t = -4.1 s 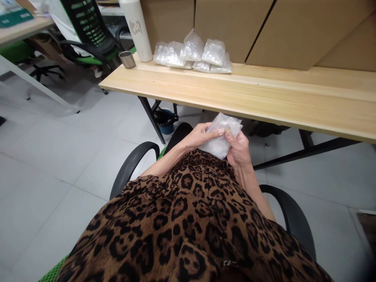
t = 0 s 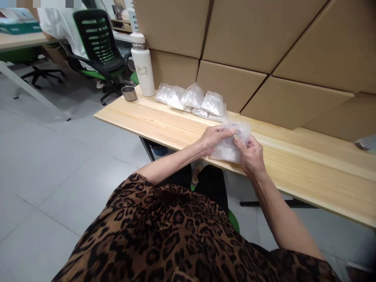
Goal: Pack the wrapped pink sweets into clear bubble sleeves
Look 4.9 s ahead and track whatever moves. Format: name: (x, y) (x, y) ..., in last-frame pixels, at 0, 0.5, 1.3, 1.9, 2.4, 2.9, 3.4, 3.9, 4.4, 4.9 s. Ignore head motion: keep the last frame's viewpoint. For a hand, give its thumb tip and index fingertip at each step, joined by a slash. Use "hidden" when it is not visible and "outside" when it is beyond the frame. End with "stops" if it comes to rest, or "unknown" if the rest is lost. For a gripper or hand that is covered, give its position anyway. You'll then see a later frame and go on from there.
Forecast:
clear plastic sleeve: (231, 142) (247, 116) (236, 116) (233, 118) (235, 118) (234, 118) (238, 115) stops
clear plastic sleeve: (164, 93) (164, 93) (164, 93) (164, 93) (164, 93) (164, 90) (164, 86) (236, 112) (236, 123) (249, 125)
left hand: (242, 128)/(235, 131) (238, 126)/(232, 115) (235, 124)/(236, 119) (225, 113)/(227, 107) (161, 95)/(156, 93) unknown
right hand: (234, 138)/(235, 132) (246, 112)/(248, 115) (234, 118)/(231, 118) (232, 121)/(231, 121) stops

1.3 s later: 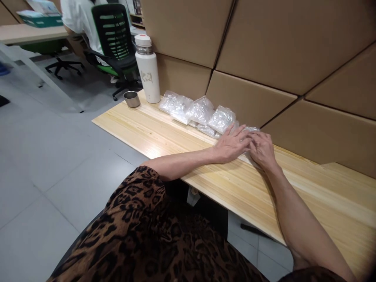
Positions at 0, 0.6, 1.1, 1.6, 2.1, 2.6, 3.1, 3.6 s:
clear plastic sleeve: (169, 102) (169, 102) (169, 102) (167, 102) (163, 104) (249, 147) (248, 157) (265, 169)
left hand: (247, 148)/(249, 141) (236, 135)/(239, 126) (165, 105)/(161, 100) unknown

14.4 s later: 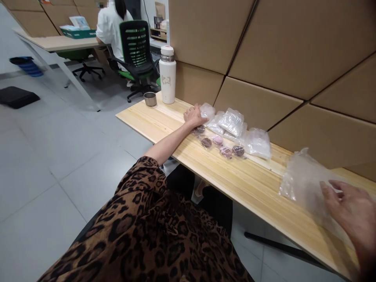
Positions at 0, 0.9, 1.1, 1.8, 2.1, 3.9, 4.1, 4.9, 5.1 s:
clear plastic sleeve: (314, 186) (335, 199) (335, 199) (335, 199) (335, 199) (335, 199) (335, 199) (335, 199) hidden
clear plastic sleeve: (207, 113) (217, 133) (222, 135) (229, 139) (211, 139) hidden hidden outside outside
left hand: (207, 119)/(198, 106) (227, 133)/(224, 130) (233, 133)/(227, 115) (230, 142)/(223, 138) (209, 128)/(218, 127) unknown
right hand: (320, 184)/(327, 187) (233, 144)/(237, 129) (236, 141)/(238, 140) (236, 142)/(249, 139) (225, 164)/(232, 163) (232, 128)/(234, 128) (239, 125)/(244, 125) (296, 141)/(298, 142) outside

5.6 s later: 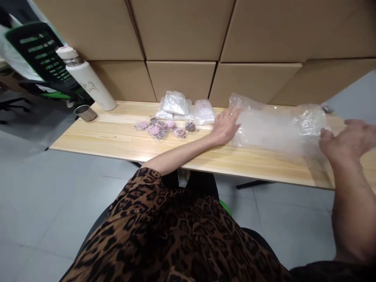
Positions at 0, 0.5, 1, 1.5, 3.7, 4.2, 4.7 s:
clear plastic sleeve: (277, 127) (258, 130) (204, 135) (204, 135) hidden hidden hidden
clear plastic sleeve: (176, 103) (176, 103) (178, 106) (170, 108) hidden hidden (255, 135)
left hand: (238, 124)/(241, 113) (242, 152)/(238, 152) (200, 139)/(203, 141) (168, 118)/(179, 116) (178, 122)/(164, 105) (176, 122)/(162, 106) (160, 119)/(151, 111)
right hand: (314, 118)/(323, 121) (237, 114)/(237, 113) (172, 117)/(167, 99) (182, 125)/(177, 116) unknown

